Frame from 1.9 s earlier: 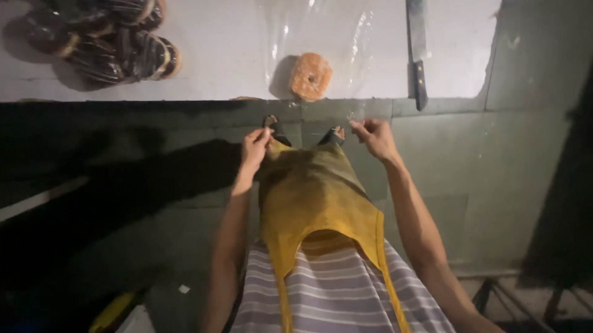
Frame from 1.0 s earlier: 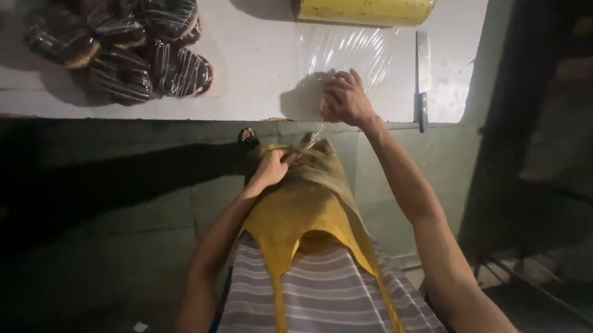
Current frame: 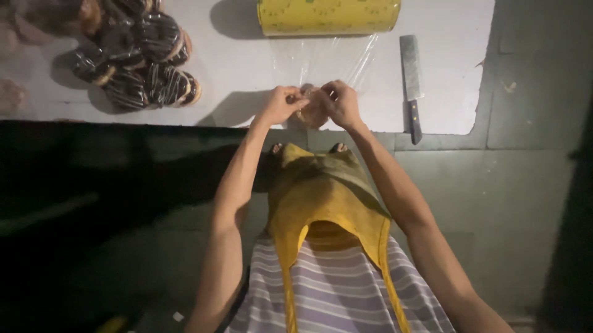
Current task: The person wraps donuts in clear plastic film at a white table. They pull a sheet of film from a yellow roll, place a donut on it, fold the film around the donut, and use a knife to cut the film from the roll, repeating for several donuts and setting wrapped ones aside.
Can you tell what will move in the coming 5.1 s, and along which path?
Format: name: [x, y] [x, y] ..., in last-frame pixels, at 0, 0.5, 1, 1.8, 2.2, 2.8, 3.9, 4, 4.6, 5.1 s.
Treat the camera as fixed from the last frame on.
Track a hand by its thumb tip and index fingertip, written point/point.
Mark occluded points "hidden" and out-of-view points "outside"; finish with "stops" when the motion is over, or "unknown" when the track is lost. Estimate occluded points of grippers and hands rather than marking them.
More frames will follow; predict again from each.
sugar-coated donut: [314, 108] [303, 108] [324, 101] [323, 42] [323, 42] [323, 42] [346, 89] [345, 93] [341, 95] [339, 87]
black-handled knife: [411, 88] [411, 88] [411, 88] [439, 46] [361, 17] [425, 44] [445, 64] stops
clear plastic film sheet: [322, 72] [324, 70] [337, 63] [350, 35] [339, 34] [331, 44] [338, 67] [332, 71] [326, 79] [324, 71]
left hand: [306, 101]/[302, 101] [298, 96]/[294, 97] [306, 105]/[303, 100] [312, 52]/[310, 11] [299, 40]/[306, 6] [288, 55]/[292, 8] [329, 112]/[348, 81] [329, 111]/[347, 83] [337, 108]/[333, 77] [330, 110]/[333, 80]
right hand: [322, 91]/[323, 89] [304, 110]/[310, 86] [320, 129]/[321, 89] [447, 75]/[453, 53] [373, 26]/[371, 26] [436, 57]/[430, 50] [369, 83]/[370, 86] [363, 90]/[365, 87] [330, 142]/[325, 113] [345, 116]/[344, 93]

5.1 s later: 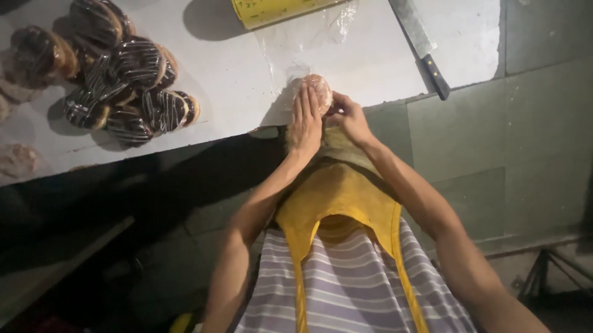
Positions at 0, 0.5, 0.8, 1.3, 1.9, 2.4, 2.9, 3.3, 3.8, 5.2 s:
sugar-coated donut: [315, 95] [267, 123] [262, 134] [258, 136] [333, 85] outside outside outside stops
yellow roll of plastic film: [287, 8] [287, 8] [287, 8] [287, 8] [287, 8] [287, 8] [287, 8] outside outside hidden
clear plastic film sheet: [298, 79] [267, 107] [266, 125] hidden hidden hidden hidden hidden hidden hidden
clear plastic film sheet: hidden hidden hidden hidden hidden hidden hidden [317, 39] [314, 44] [336, 61]
left hand: [314, 117]/[309, 87] [282, 131]/[274, 117] [274, 142]/[268, 125] [261, 132]/[255, 100] [306, 79]/[328, 79] [360, 52]/[348, 36] [358, 56]/[348, 45] [282, 35]/[239, 16] [273, 34]/[249, 33] [291, 125]/[295, 129]
right hand: [330, 119]/[325, 95] [278, 144]/[269, 109] [270, 142]/[257, 113] [270, 146]/[262, 108] [325, 114]/[347, 49] outside outside outside [371, 15]/[382, 2] [402, 98]/[407, 113]

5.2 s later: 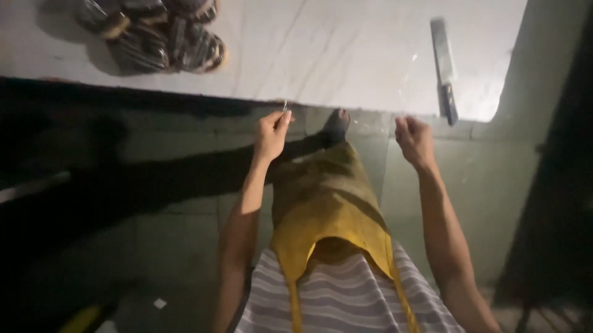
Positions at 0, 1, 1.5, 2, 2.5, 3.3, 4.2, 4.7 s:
sugar-coated donut: hidden hidden hidden outside outside outside [335, 98] [314, 104]
yellow roll of plastic film: hidden [373, 5] [354, 20] [351, 41] [351, 41] [351, 41] [351, 41] hidden
clear plastic film sheet: [347, 65] [339, 82] [330, 108] [341, 117] [334, 123] [327, 80] [324, 84] [324, 90]
left hand: [288, 112]/[290, 118] [294, 129]/[290, 129] [296, 136]/[297, 137] [318, 159]/[322, 158] [309, 160]/[312, 160] [287, 124]/[286, 127] [285, 137]/[286, 141] [284, 139]/[283, 145]
right hand: [396, 118]/[397, 134] [372, 50]/outside [271, 52]/outside [130, 10]/outside outside [227, 20]/outside [350, 118]/[342, 92] [326, 130]/[338, 104]

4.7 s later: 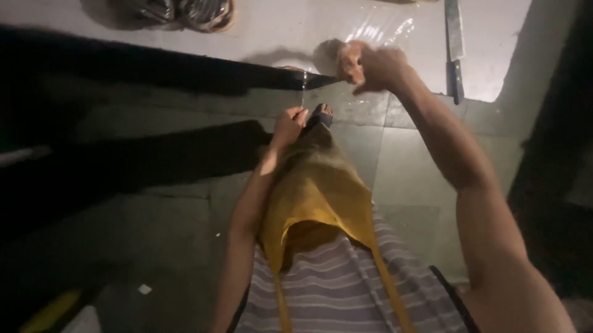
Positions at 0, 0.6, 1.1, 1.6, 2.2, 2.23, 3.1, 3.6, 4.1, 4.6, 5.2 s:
sugar-coated donut: [353, 63] [354, 66] [354, 66] [354, 66] [354, 66] [354, 66] [354, 66] [354, 66] [354, 66] [341, 49] [331, 49]
clear plastic film sheet: [352, 56] [344, 68] [344, 80] [347, 83] [348, 79] [348, 79] [349, 85] [354, 87] [334, 68] [347, 39] [355, 14]
left hand: [307, 111]/[305, 119] [298, 115]/[300, 119] [298, 116]/[301, 121] [300, 117]/[303, 122] [300, 115]/[303, 120] [300, 115]/[303, 120] [293, 112]/[297, 116] [296, 115]/[298, 120] [296, 113]/[298, 119] [293, 101]/[286, 97] [336, 72]/[324, 14]
right hand: [358, 97]/[369, 69] [363, 99]/[362, 97] [377, 102]/[380, 106] [380, 107]/[384, 114] [382, 107]/[385, 117] [381, 107]/[383, 115] [395, 121]/[397, 129] [405, 104]/[404, 114] [354, 30]/[351, 32] [348, 46]/[340, 26] [338, 56]/[342, 50]

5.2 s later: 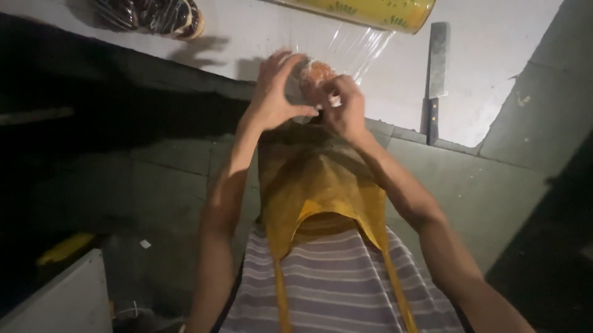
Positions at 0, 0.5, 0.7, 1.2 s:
sugar-coated donut: [318, 81] [319, 84] [322, 87] [314, 94]
clear plastic film sheet: [338, 56] [327, 45] [328, 46] [325, 51]
left hand: [315, 111]/[302, 56] [309, 67]/[303, 62] [308, 79]/[302, 68] [292, 78]/[293, 68]
right hand: [320, 94]/[323, 88] [326, 60]/[331, 65] [328, 63]/[335, 66] [291, 106]/[308, 65]

